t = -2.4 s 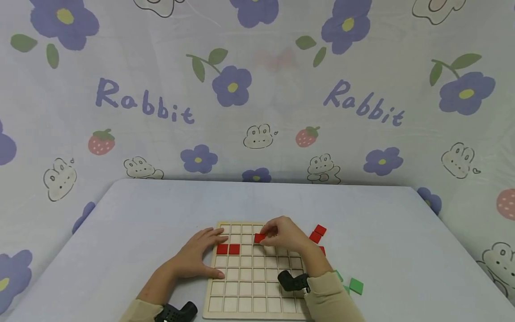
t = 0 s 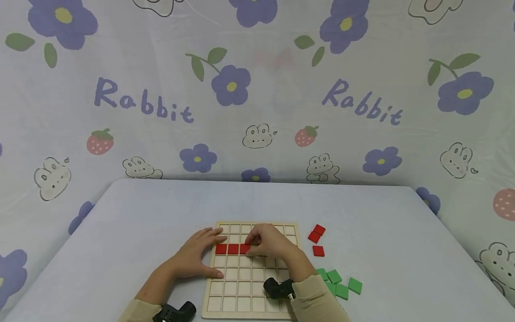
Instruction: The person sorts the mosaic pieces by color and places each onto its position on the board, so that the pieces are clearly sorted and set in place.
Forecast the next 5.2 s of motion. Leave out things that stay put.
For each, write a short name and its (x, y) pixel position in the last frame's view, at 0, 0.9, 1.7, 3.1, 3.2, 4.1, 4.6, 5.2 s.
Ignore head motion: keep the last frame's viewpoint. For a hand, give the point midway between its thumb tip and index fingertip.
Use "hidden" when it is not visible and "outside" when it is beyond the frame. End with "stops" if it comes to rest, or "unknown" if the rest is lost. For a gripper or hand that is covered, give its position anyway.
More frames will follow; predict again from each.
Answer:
red square tile: (318, 251) hidden hidden (318, 247) (318, 248) (319, 248) (318, 245) (315, 241)
right hand: (251, 241) (267, 234) (293, 233) (317, 240) (317, 240) (317, 241) (317, 239) (314, 237)

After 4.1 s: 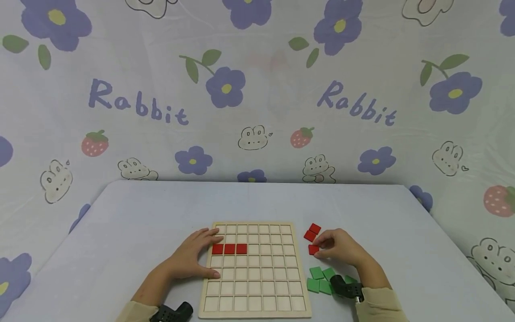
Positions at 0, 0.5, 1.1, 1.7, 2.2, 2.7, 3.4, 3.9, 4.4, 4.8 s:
red square tile: (314, 250) (314, 247) (310, 243) (295, 243) (284, 239) (275, 237) (263, 236) (255, 239) (254, 245) (252, 249)
right hand: (313, 242) (313, 240) (309, 238) (296, 236) (285, 233) (276, 231) (265, 231) (259, 234) (256, 239) (256, 241)

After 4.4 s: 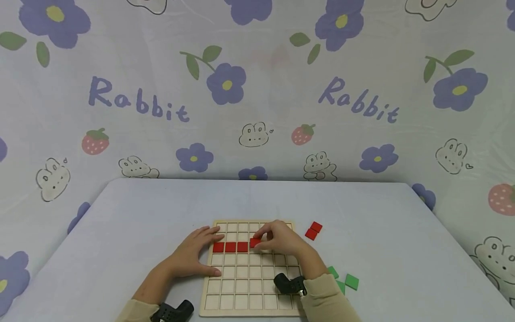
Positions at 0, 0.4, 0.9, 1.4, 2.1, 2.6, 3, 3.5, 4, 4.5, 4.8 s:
right hand: (258, 236) (258, 239) (258, 239) (258, 240) (258, 239) (276, 229) (292, 222) (305, 219) (314, 220) (317, 222) (317, 222)

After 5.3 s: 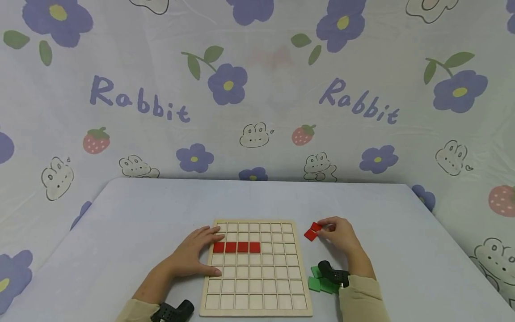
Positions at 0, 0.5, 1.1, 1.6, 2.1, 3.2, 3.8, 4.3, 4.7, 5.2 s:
red square tile: (316, 227) (317, 228) (316, 225) (311, 225) (305, 227) (287, 236) (279, 240) (274, 243) (270, 246) (267, 247)
right hand: (317, 222) (317, 224) (317, 222) (312, 220) (306, 222) (290, 229) (283, 234) (278, 236) (275, 238) (272, 240)

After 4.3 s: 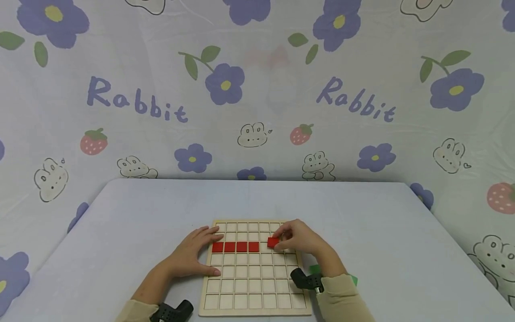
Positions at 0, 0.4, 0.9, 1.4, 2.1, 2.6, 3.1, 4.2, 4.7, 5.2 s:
right hand: (276, 236) (273, 238) (271, 239) (270, 239) (276, 234) (291, 228) (302, 225) (310, 229) stops

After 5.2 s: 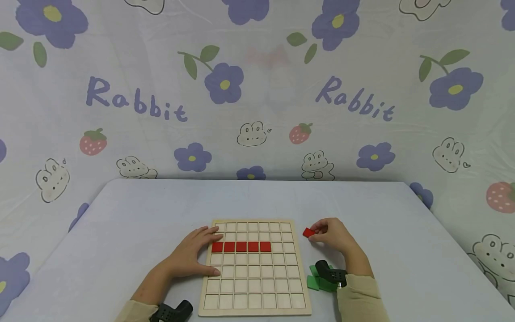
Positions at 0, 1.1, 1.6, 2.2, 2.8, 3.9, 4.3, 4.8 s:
red square tile: (309, 233) (295, 235) (286, 240) (279, 243) (277, 246) stops
right hand: (310, 228) (297, 229) (289, 233) (284, 237) (281, 239) (295, 236) (311, 243) (330, 257)

